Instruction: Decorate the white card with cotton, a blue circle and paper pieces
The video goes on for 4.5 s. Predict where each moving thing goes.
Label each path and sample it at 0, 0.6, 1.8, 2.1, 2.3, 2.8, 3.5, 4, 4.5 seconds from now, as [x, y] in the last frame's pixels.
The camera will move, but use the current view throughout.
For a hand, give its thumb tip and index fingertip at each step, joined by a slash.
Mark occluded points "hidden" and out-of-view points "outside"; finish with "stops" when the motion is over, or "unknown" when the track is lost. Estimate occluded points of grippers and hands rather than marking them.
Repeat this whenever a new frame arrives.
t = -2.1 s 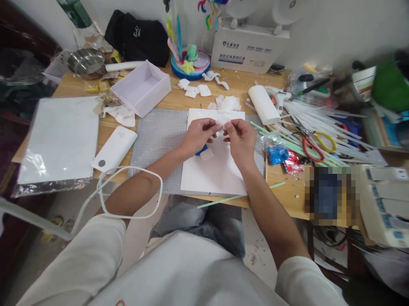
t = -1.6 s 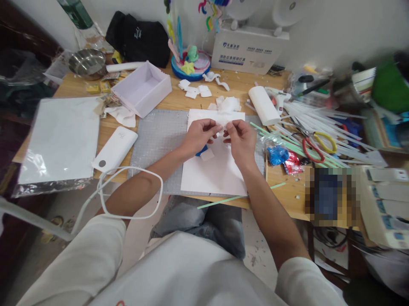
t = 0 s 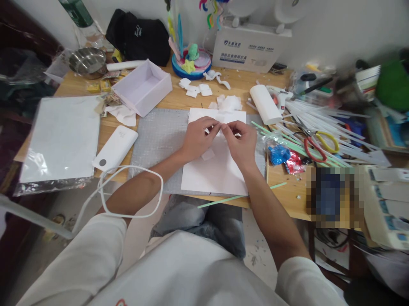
small white paper piece: [220, 124] [219, 124] [220, 124] [219, 123] [217, 122] [214, 118] [209, 109] [209, 109] [217, 119]
left hand: [220, 125]/[222, 130] [219, 119]/[220, 128] [221, 118]/[219, 128] [219, 116]/[217, 125] [218, 115]/[217, 123] [216, 111]/[213, 122] [206, 106]/[206, 115] [208, 108]/[208, 117] [217, 113]/[215, 121]
right hand: [223, 125]/[223, 132] [222, 126]/[221, 131] [222, 129]/[223, 130] [222, 129]/[223, 131] [222, 129]/[223, 131] [221, 130]/[223, 131] [230, 106]/[230, 110] [237, 101]/[236, 99] [219, 118]/[219, 119]

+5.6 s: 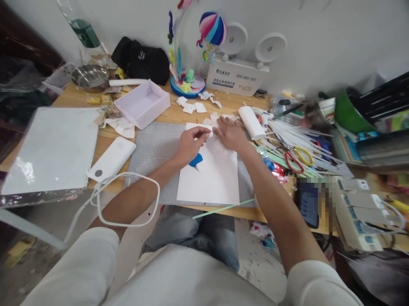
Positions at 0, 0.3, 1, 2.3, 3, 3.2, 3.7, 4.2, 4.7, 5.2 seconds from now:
small white paper piece: [210, 131] [210, 130] [216, 135] [216, 139] [216, 140] [210, 135] [209, 133] [215, 139] stops
left hand: [208, 135]/[210, 133] [208, 134]/[210, 132] [215, 138]/[213, 134] [218, 136]/[215, 144] [216, 142]/[215, 144] [213, 137]/[209, 142] [210, 140]/[210, 137] [215, 137]/[215, 142] [216, 136]/[219, 139] [216, 139]/[214, 141]
right hand: [214, 128]/[216, 119] [230, 114]/[229, 110] [221, 137]/[222, 133] [221, 139]/[216, 140] [219, 138]/[217, 140] [221, 137]/[220, 140] [225, 139]/[220, 139] [219, 142]/[216, 138] [219, 142]/[216, 140] [220, 141]/[220, 139]

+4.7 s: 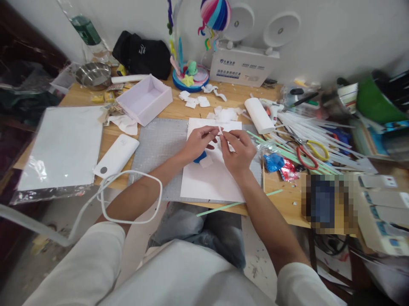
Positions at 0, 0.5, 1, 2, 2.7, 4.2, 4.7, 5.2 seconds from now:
left hand: [219, 131]/[222, 134] [219, 134]/[217, 136] [219, 134]/[219, 137] [220, 132]/[221, 135] [220, 134]/[221, 136] [217, 138]/[225, 135] [216, 139]/[226, 134] [220, 137]/[225, 136]

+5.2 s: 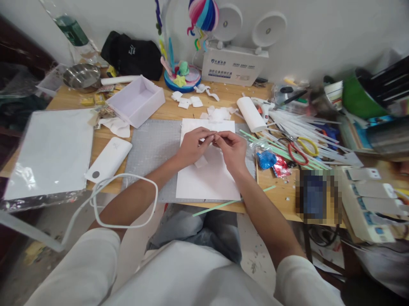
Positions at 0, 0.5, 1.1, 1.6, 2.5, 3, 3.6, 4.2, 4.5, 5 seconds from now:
small white paper piece: [215, 135] [212, 140] [213, 135] [210, 132] [203, 124] [211, 132] stops
left hand: [214, 137]/[219, 135] [212, 136]/[216, 137] [211, 132]/[213, 136] [209, 130]/[210, 134] [202, 125]/[203, 128] [209, 135]/[214, 132] [211, 136]/[217, 133] [211, 136]/[214, 134] stops
right hand: [214, 135]/[214, 137] [213, 137]/[213, 139] [218, 134]/[221, 137] [218, 131]/[219, 132] [233, 111]/[230, 108] [212, 132]/[211, 132] [214, 134]/[213, 134] stops

